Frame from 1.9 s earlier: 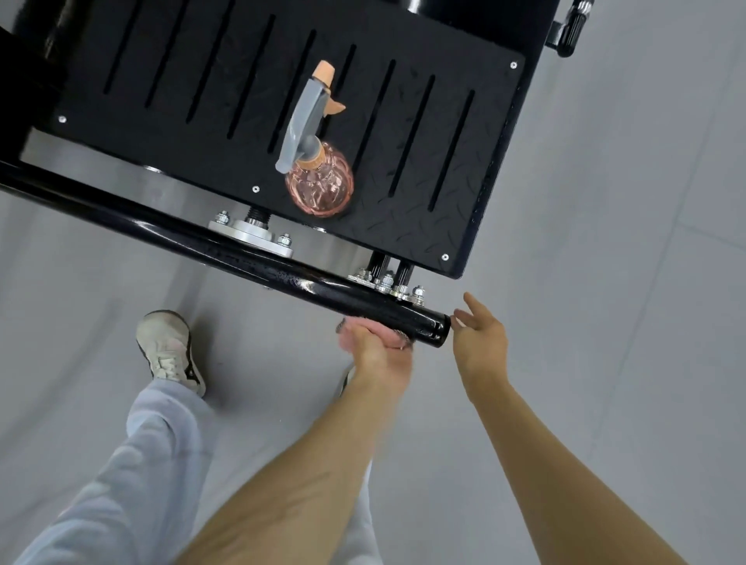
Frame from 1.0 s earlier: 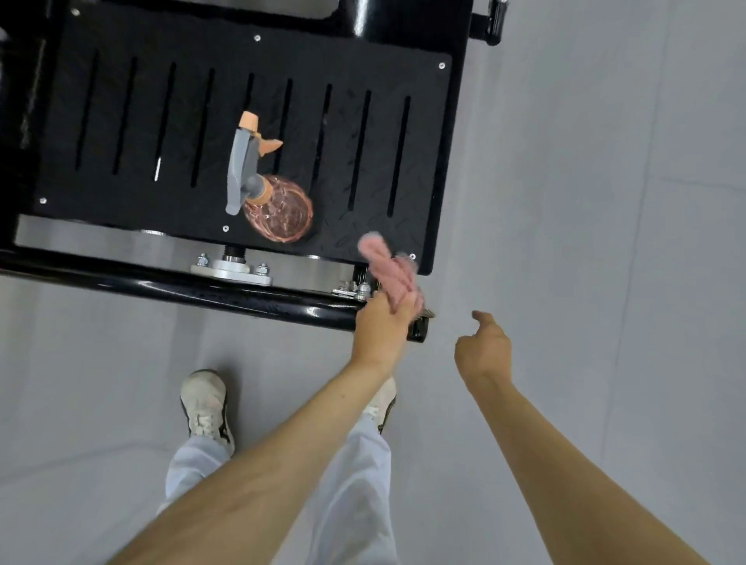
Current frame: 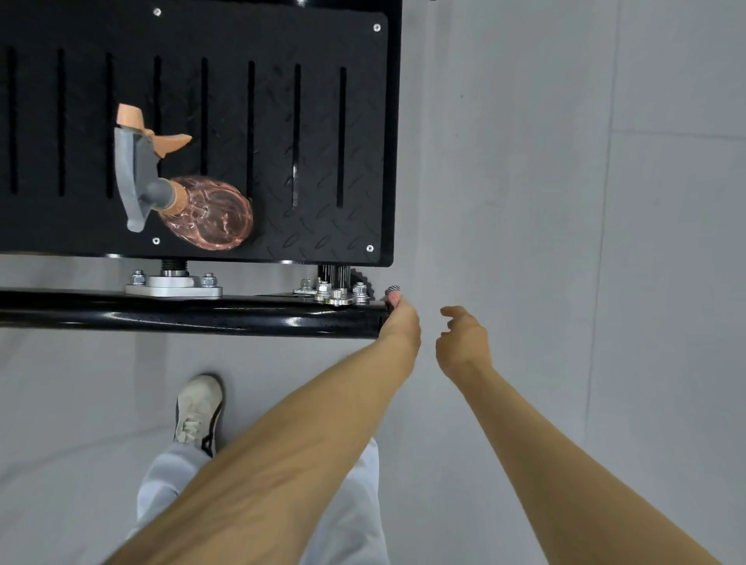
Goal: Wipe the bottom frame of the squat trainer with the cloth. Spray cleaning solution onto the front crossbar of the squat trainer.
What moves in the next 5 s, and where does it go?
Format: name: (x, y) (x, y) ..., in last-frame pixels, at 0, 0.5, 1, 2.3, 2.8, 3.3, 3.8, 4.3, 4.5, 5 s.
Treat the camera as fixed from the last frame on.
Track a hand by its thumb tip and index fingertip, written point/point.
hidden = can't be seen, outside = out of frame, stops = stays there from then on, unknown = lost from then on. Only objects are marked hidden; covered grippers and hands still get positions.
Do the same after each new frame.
pink cloth: (393, 298) (306, 342) (46, 324) hidden hidden hidden hidden hidden hidden hidden
left hand: (388, 350)/(386, 337) (255, 343)/(328, 332) (2, 362)/(10, 282) unknown
right hand: (455, 340)/(447, 308) (413, 328)/(407, 293) (261, 312)/(279, 268) unknown

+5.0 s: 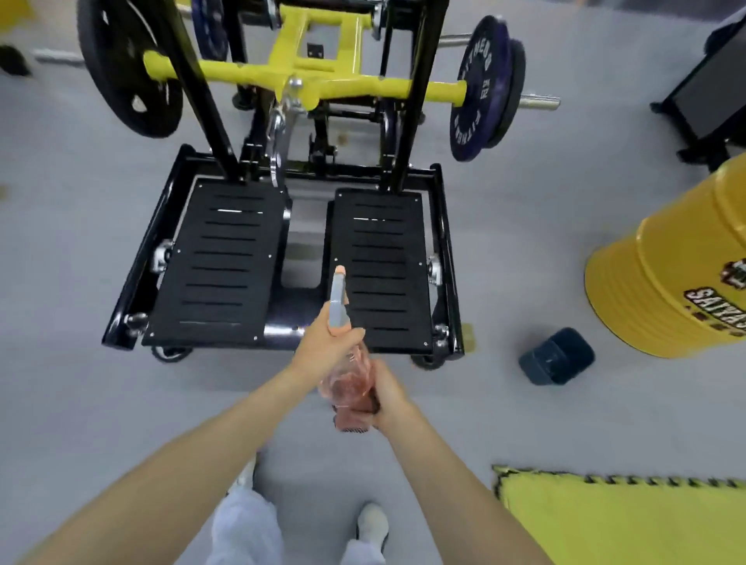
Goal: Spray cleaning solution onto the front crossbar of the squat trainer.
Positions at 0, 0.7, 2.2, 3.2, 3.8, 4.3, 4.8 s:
pink cloth: (354, 415) (328, 449) (352, 436) (354, 431) (357, 434) (347, 431) (324, 431)
pink spray bottle with grey trigger head: (345, 359) (281, 440) (317, 427) (329, 420) (337, 425) (318, 422) (287, 420)
left hand: (362, 334)/(355, 314) (294, 418)/(292, 411) (328, 418)/(329, 410) (341, 409)/(340, 399) (346, 412)/(347, 406) (325, 407)/(325, 401) (296, 406)/(295, 397)
right hand: (356, 361)/(343, 374) (323, 443)/(323, 425) (345, 421)/(349, 425) (351, 414)/(347, 426) (353, 417)/(352, 425) (342, 417)/(343, 422) (317, 420)/(320, 425)

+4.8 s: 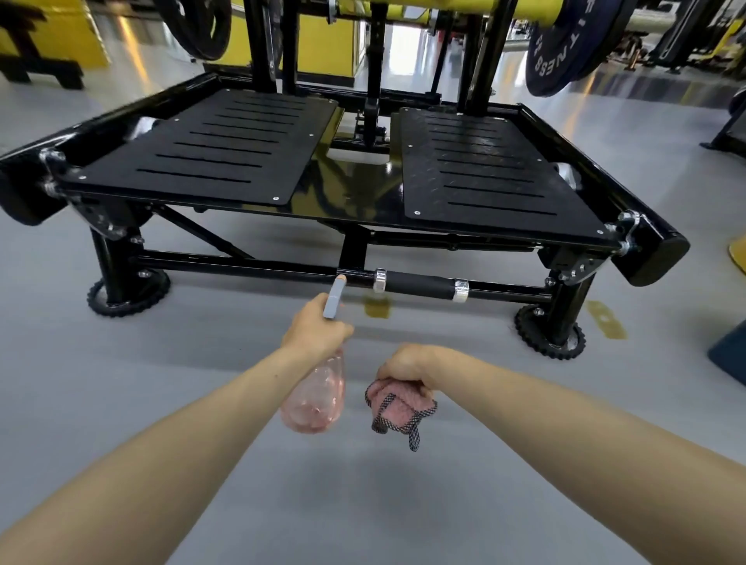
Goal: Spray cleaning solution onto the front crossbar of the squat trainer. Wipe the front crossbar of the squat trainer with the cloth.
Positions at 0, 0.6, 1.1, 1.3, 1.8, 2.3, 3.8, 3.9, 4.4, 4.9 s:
pink cloth: (400, 407) (387, 379) (369, 376) (371, 378) (440, 338) (443, 276) (404, 281) (402, 279) (440, 288) (388, 292)
pink spray bottle with grey trigger head: (316, 379) (282, 367) (281, 363) (277, 358) stops
left hand: (344, 330)/(343, 315) (303, 336)/(285, 347) (291, 384)/(275, 382) (346, 363)/(336, 380) (443, 327)/(439, 308) (470, 301)/(470, 292) (388, 292)/(404, 273) (390, 299)/(403, 276) (423, 292)/(440, 282) (408, 276)/(400, 289)
right hand: (382, 382)/(394, 387) (367, 360)/(378, 359) (361, 366)/(369, 355) (359, 348)/(357, 351) (459, 333)/(451, 324) (509, 281)/(483, 292) (466, 277)/(455, 287) (468, 271)/(452, 283) (489, 261)/(455, 286) (442, 298)/(441, 297)

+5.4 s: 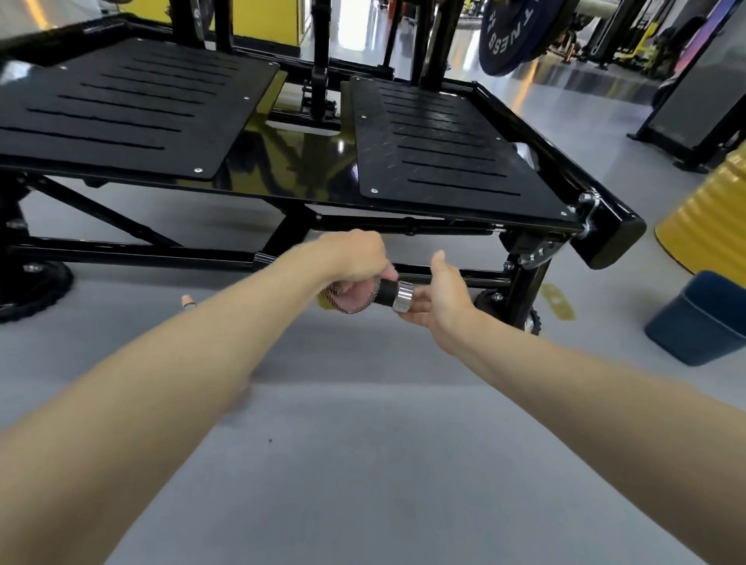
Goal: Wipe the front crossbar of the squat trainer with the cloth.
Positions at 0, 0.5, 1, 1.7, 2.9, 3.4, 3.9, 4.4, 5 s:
pink cloth: (353, 291) (354, 273) (387, 341) (377, 323) (432, 332) (390, 288) (411, 304) (383, 279) (325, 290)
left hand: (392, 270)/(375, 284) (360, 250)/(363, 265) (344, 321)/(365, 317) (359, 305)/(365, 283) (420, 313)/(427, 314) (427, 290)/(425, 285) (455, 278)/(428, 282) (373, 281)/(393, 271) (350, 241)/(333, 260)
right hand: (436, 254)/(426, 263) (402, 276)/(413, 269) (402, 274)/(402, 281) (424, 262)/(411, 286) (442, 243)/(412, 278) (475, 232)/(423, 266) (482, 249)/(436, 272) (465, 221)/(424, 247) (402, 259)/(382, 255)

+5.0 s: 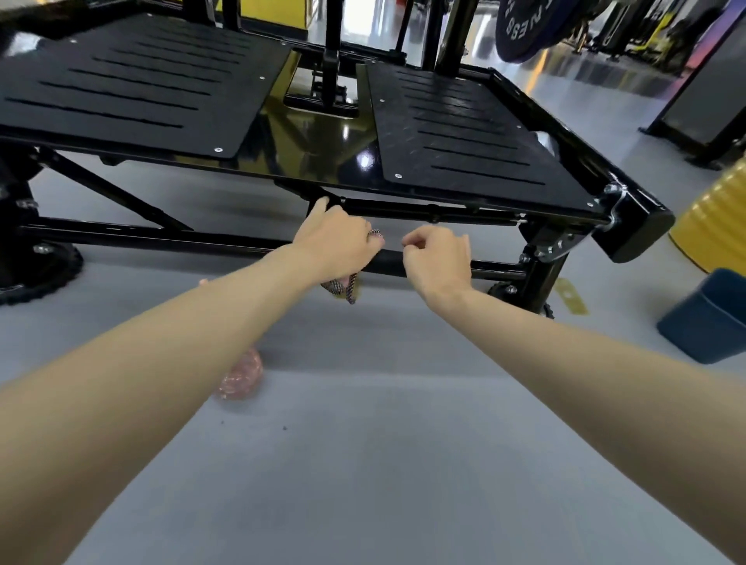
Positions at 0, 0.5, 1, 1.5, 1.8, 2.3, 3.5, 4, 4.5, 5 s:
pink cloth: (345, 277) (373, 244) (338, 252) (353, 289) (357, 280) (307, 270) (327, 220) (313, 281) (340, 234) (327, 282)
left hand: (372, 227)/(353, 247) (360, 257)/(365, 246) (387, 248)/(320, 251) (270, 250)/(325, 240) (293, 262)/(345, 239) (270, 219)/(303, 230) (332, 220)/(346, 211) (301, 227)/(318, 239) (306, 197)/(339, 210) (292, 224)/(324, 237)
right hand: (426, 247)/(405, 243) (400, 219)/(406, 249) (378, 202)/(402, 231) (347, 222)/(391, 250) (377, 225)/(388, 232) (375, 224)/(393, 240) (404, 255)/(384, 235) (406, 261)/(378, 221) (407, 259)/(375, 215) (401, 254)/(383, 236)

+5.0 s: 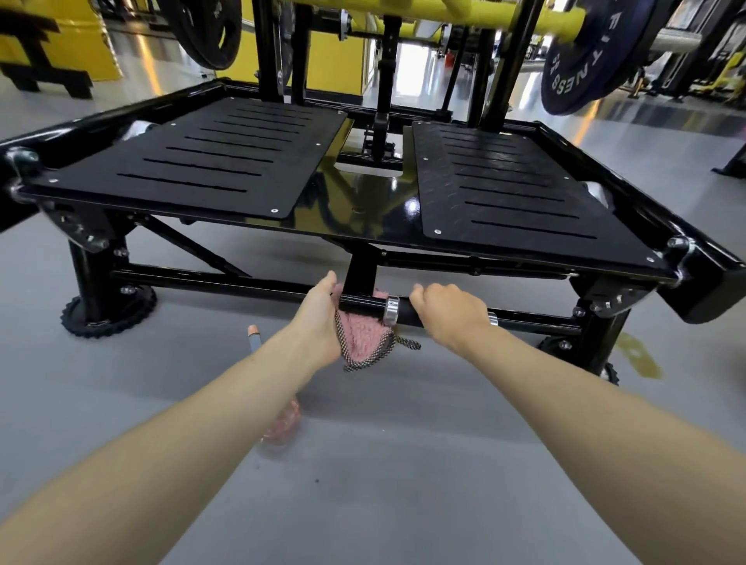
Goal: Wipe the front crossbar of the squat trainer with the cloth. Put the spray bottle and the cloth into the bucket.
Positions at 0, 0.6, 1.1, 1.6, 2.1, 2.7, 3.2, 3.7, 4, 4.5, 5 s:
pink cloth: (364, 333) (308, 310) (364, 301) (430, 304) (464, 322) (348, 320) (240, 306) (211, 344) (240, 355) outside outside
pink spray bottle with grey trigger head: (279, 412) (279, 412) (279, 412) (279, 412) (279, 412) (279, 412) (279, 412) (259, 397) (277, 429) outside hidden
left hand: (334, 276)/(363, 289) (366, 284)/(365, 286) (427, 288)/(435, 293) (496, 305)/(490, 306) (487, 369)/(510, 344) (339, 314)/(382, 283) (247, 269)/(254, 277) (211, 301)/(219, 314) (235, 333)/(232, 347) outside outside
right hand: (439, 308)/(422, 288) (438, 306)/(422, 294) (481, 294)/(488, 320) (518, 288)/(492, 328) (519, 289)/(490, 327) (472, 283)/(480, 304) (313, 387)/(329, 378) (263, 362)/(265, 371) (280, 408)/(278, 429) outside outside

